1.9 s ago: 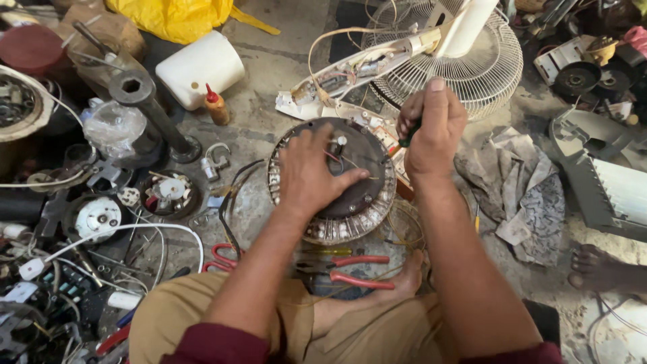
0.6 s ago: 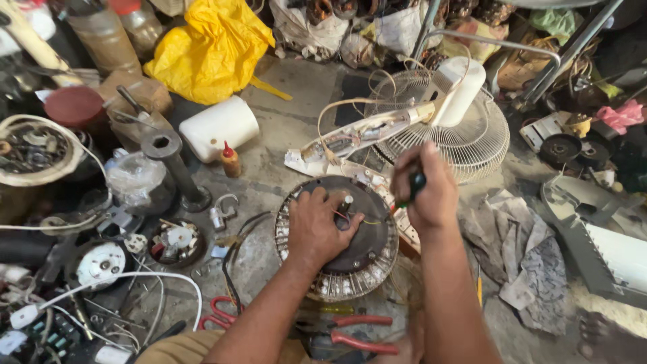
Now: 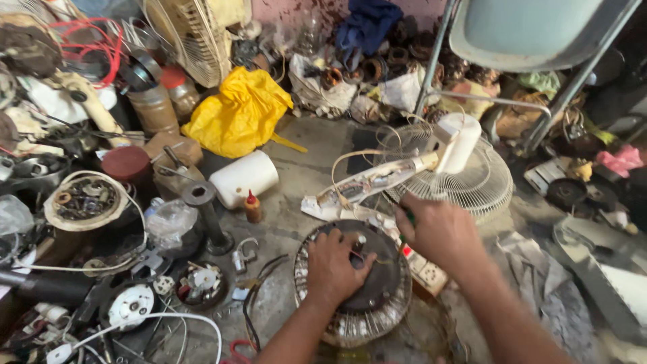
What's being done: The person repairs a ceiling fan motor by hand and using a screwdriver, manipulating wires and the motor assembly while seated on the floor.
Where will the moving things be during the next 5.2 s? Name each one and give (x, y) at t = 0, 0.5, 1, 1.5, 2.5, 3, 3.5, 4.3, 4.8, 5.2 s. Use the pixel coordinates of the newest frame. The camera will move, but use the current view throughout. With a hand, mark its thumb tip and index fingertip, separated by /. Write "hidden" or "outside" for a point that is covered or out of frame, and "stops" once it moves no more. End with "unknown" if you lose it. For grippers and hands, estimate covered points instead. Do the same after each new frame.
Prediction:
green-handled screwdriver: (408, 217) (412, 239) (419, 239) (408, 233) (428, 267) (443, 290) (459, 316) (423, 331) (405, 354) (405, 354)
round black ceiling fan motor: (355, 268) (355, 266) (356, 264) (356, 263) (363, 266) (369, 266) (369, 266) (375, 278) (371, 269) (368, 268)
left hand: (373, 257)/(357, 239) (374, 256)/(358, 240) (374, 255)/(358, 239) (373, 254)/(357, 236) (381, 263)/(361, 238) (324, 315)/(346, 320) (280, 306)/(274, 306) (378, 248)/(373, 241) (380, 258)/(373, 234) (379, 251)/(370, 235)
right hand: (400, 215)/(409, 211) (402, 226)/(405, 217) (407, 229)/(412, 215) (399, 233)/(392, 217) (401, 268)/(403, 254) (362, 334)/(360, 316) (467, 265)/(464, 262) (433, 315)/(431, 313) outside/(349, 346) (350, 363)/(350, 347)

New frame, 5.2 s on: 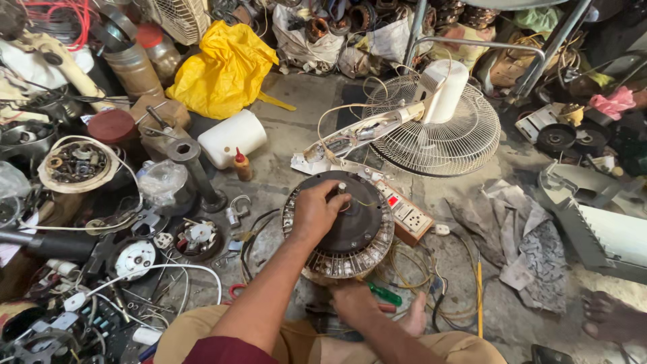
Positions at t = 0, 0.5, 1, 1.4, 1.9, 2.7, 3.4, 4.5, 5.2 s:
right hand: (334, 304)/(334, 291) (368, 248)/(366, 238) (359, 210)/(358, 201) (358, 197)/(351, 205) (351, 193)/(352, 198) (345, 195)/(344, 197) (354, 210)/(351, 191) (353, 206)/(349, 189) (349, 214)/(349, 195)

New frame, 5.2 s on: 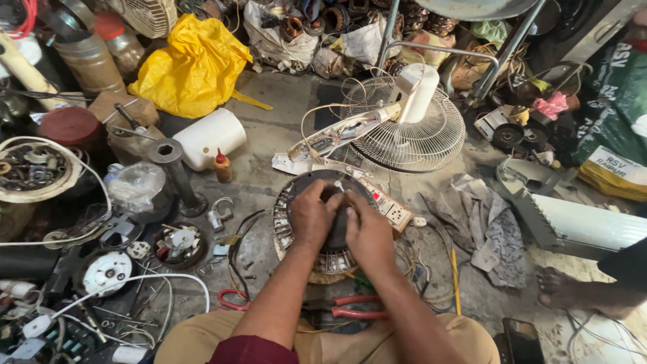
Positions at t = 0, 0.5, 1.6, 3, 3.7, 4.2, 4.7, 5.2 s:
small yellow screwdriver: (348, 198) (348, 200) hidden (347, 201) (349, 204) (346, 202) (424, 163) (349, 208)
left hand: (341, 195)/(331, 186) (337, 195)/(330, 181) (342, 195)/(334, 183) (342, 193)/(333, 184) (341, 192)/(337, 178) (339, 192)/(340, 176) (340, 195)/(333, 183) (346, 194)/(335, 185)
right hand: (350, 210)/(349, 192) (350, 206)/(348, 191) (448, 111)/(445, 130) (347, 205)/(344, 193) (350, 215)/(349, 198) (348, 212)/(346, 195) (433, 151)/(421, 150) (351, 220)/(352, 203)

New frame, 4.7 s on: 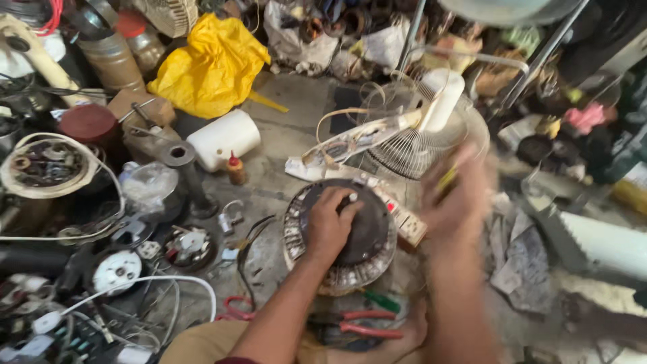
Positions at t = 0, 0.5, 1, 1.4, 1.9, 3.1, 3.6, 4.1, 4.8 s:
small yellow screwdriver: (446, 179) (363, 219) (358, 218) (417, 220) (392, 215) hidden hidden (375, 229) (358, 219)
right hand: (456, 167)/(443, 165) (364, 232)/(366, 215) (361, 229)/(361, 212) (431, 199)/(422, 196) (374, 213)/(381, 191) (350, 200)/(357, 190) (364, 193)/(368, 181) (363, 237)/(375, 207) (362, 228)/(353, 225)

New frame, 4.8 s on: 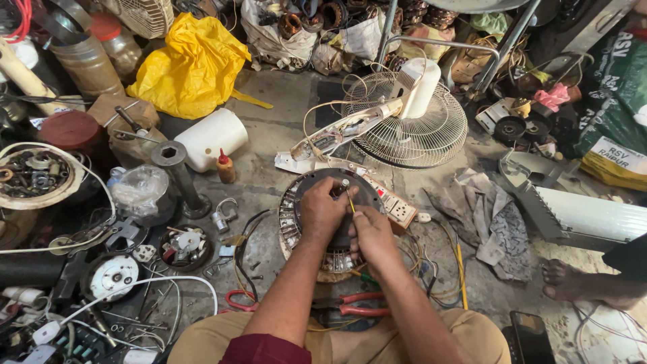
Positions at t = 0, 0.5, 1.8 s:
left hand: (356, 189)/(339, 186) (356, 192)/(339, 186) (286, 230)/(277, 215)
right hand: (356, 213)/(347, 211) (346, 201)/(343, 208) (357, 300)/(354, 294)

